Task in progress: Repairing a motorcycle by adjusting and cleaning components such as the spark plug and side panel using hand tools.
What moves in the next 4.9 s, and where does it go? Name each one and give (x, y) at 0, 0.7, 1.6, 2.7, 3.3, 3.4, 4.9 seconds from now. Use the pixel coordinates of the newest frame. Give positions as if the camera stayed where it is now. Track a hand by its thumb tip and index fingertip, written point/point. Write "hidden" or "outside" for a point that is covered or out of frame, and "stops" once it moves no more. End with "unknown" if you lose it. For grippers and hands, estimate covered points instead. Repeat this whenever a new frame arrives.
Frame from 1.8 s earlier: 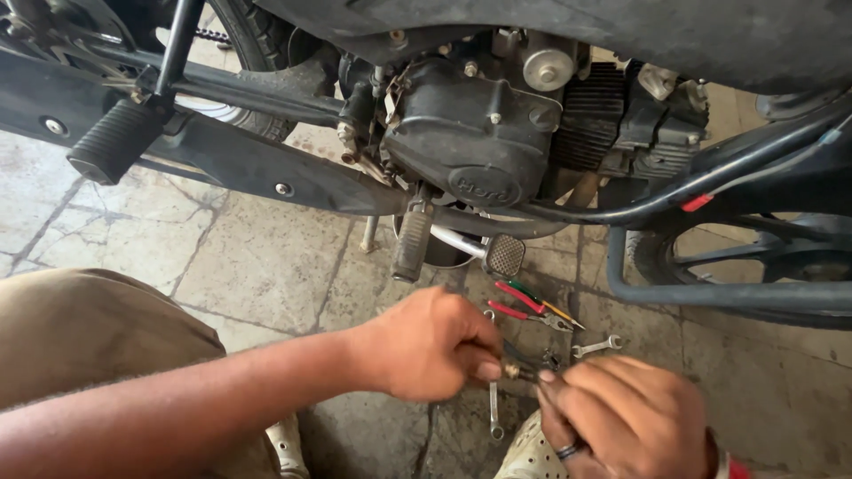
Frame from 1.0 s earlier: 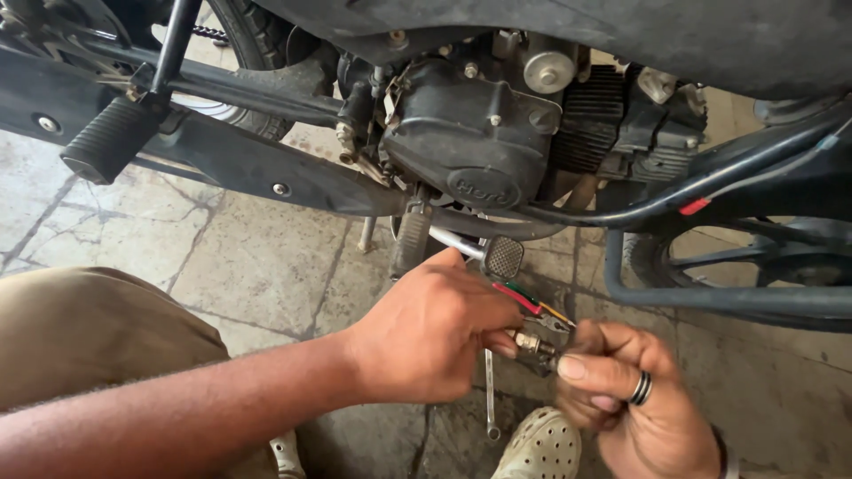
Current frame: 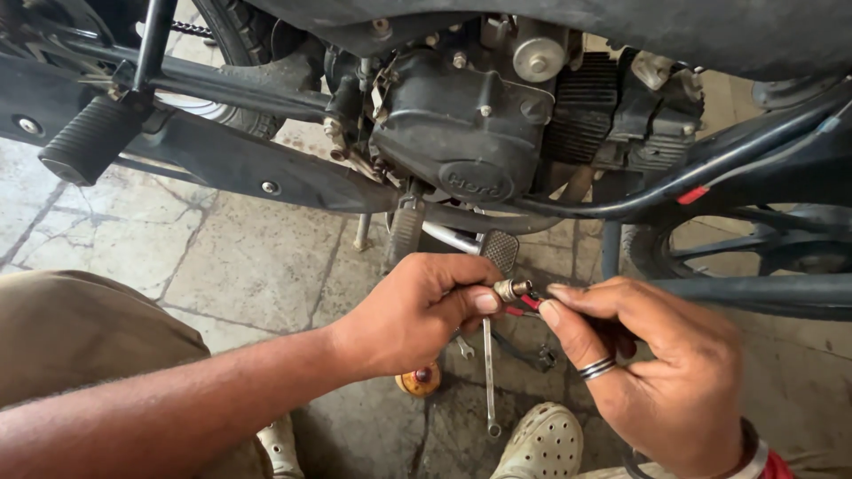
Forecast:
spark plug: (507, 289) (505, 292) (498, 313) (500, 335) (492, 342) (494, 331) (514, 327)
thin metal scraping tool: (541, 295) (537, 294) (528, 318) (528, 345) (520, 341) (518, 341) (543, 337)
left hand: (494, 299)/(498, 314) (492, 307)/(492, 306) (455, 332)/(474, 314) (472, 335)/(475, 333) (447, 346)/(458, 332) (446, 344)/(464, 333) (466, 325)/(494, 330)
right hand: (552, 304)/(564, 290) (545, 304)/(552, 289) (534, 338)/(537, 330) (530, 355)/(547, 356) (511, 366)/(522, 377) (518, 362)/(530, 372) (563, 344)/(585, 353)

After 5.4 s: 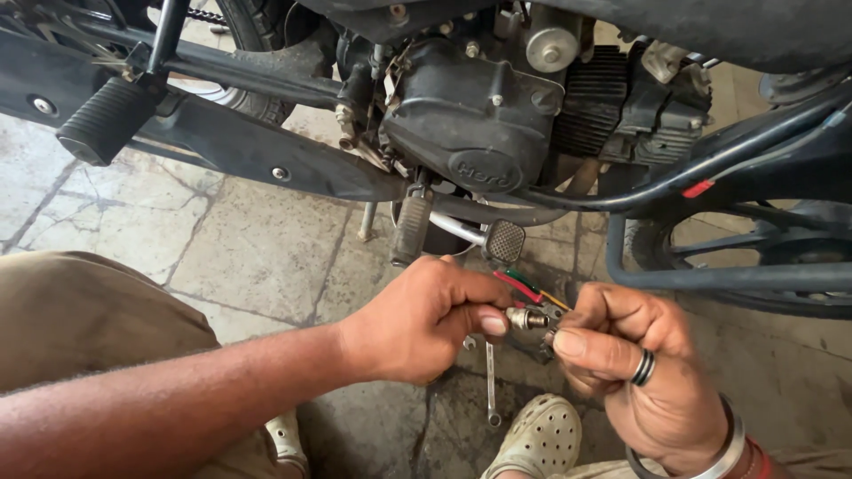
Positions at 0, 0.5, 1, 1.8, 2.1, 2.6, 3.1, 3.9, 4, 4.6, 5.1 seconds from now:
spark plug: (520, 318) (519, 319) (515, 318) (505, 322) (497, 338) (504, 333) (499, 301) (494, 263) (494, 263) (502, 274) (529, 293)
thin metal scraping tool: (555, 330) (554, 324) (552, 319) (534, 332) (525, 348) (534, 331) (547, 307) (467, 337) (464, 338) (457, 396) (457, 396)
left hand: (499, 322)/(511, 320) (500, 324)/(507, 325) (499, 323)/(499, 323) (471, 323)/(488, 320) (462, 338)/(474, 335) (487, 329)/(475, 356) (487, 299)/(481, 335) (485, 275)/(495, 297) (486, 273)/(495, 294) (492, 286)/(497, 304) (504, 319)/(514, 307)
right hand: (574, 340)/(583, 346) (567, 338)/(573, 341) (560, 332)/(566, 329) (542, 347)/(550, 357) (530, 365)/(552, 374) (578, 328)/(571, 298) (564, 312)/(568, 298) (459, 341)/(460, 346) (455, 353)/(458, 356) (516, 310)/(513, 272) (536, 315)/(526, 278)

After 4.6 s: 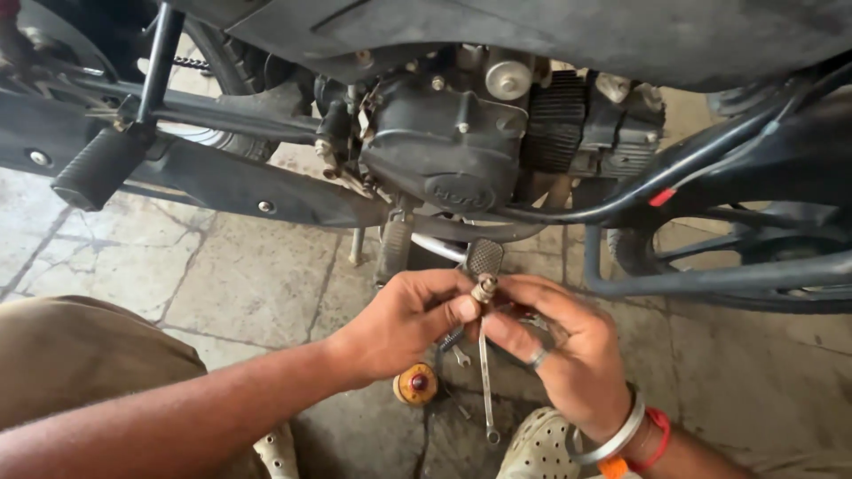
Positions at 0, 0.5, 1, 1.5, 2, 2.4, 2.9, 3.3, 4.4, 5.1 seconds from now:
spark plug: (483, 290) (502, 308) (529, 259) (550, 222) (566, 191) (580, 165) (591, 167) (594, 160) stops
left hand: (475, 302)/(481, 318) (488, 332)/(499, 320) (455, 273)/(442, 300) (449, 246)/(435, 275) (474, 243)/(449, 233) (488, 285)/(470, 253) (500, 290)/(479, 254) (491, 291)/(477, 253) stops
right hand: (498, 323)/(493, 287) (510, 328)/(499, 294) (631, 339)/(565, 210) (573, 379)/(556, 334) (566, 205)/(564, 188) (580, 154)/(579, 160) (604, 174)/(598, 173) (598, 162)/(594, 158) stops

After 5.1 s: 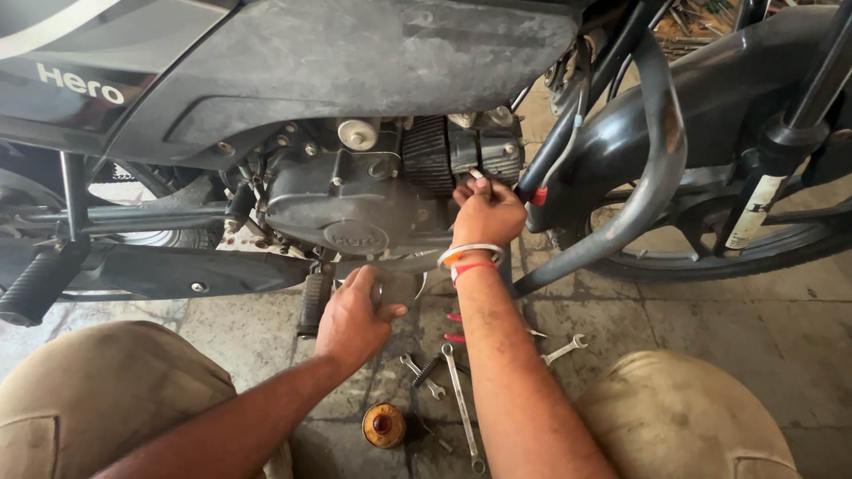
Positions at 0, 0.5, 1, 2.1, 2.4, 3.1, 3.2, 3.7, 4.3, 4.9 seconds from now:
right hand: (482, 175)/(475, 173) (479, 171)/(480, 175) (481, 176)/(478, 183) (475, 174)/(475, 185) (480, 173)/(484, 188) (478, 175)/(483, 184) (478, 173)/(480, 183) (477, 171)/(483, 182) (476, 175)/(481, 175) (476, 170)/(474, 180)

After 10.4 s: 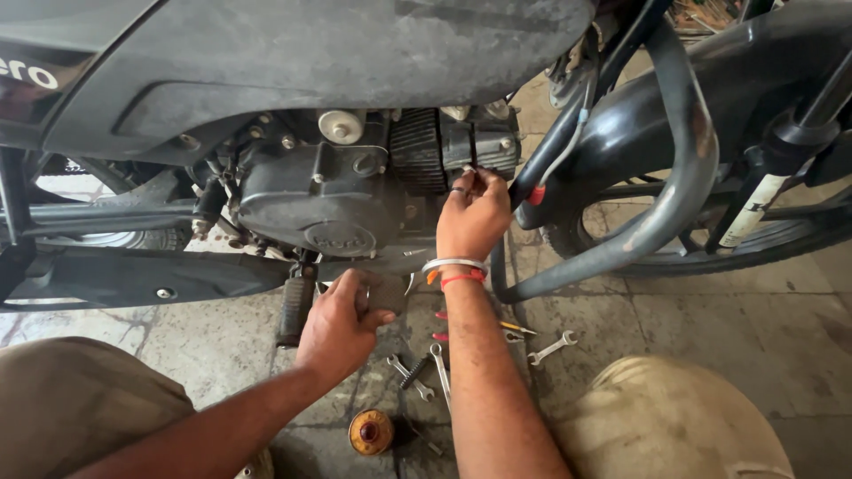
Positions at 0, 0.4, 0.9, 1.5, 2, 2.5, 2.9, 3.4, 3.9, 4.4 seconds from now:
right hand: (470, 170)/(475, 172) (474, 167)/(473, 178) (469, 171)/(476, 169) (474, 166)/(476, 176) (471, 166)/(474, 177) (470, 170)/(475, 170) (475, 164)/(473, 176) (467, 168)/(473, 172) (439, 228)/(454, 229) (449, 399)/(461, 395)

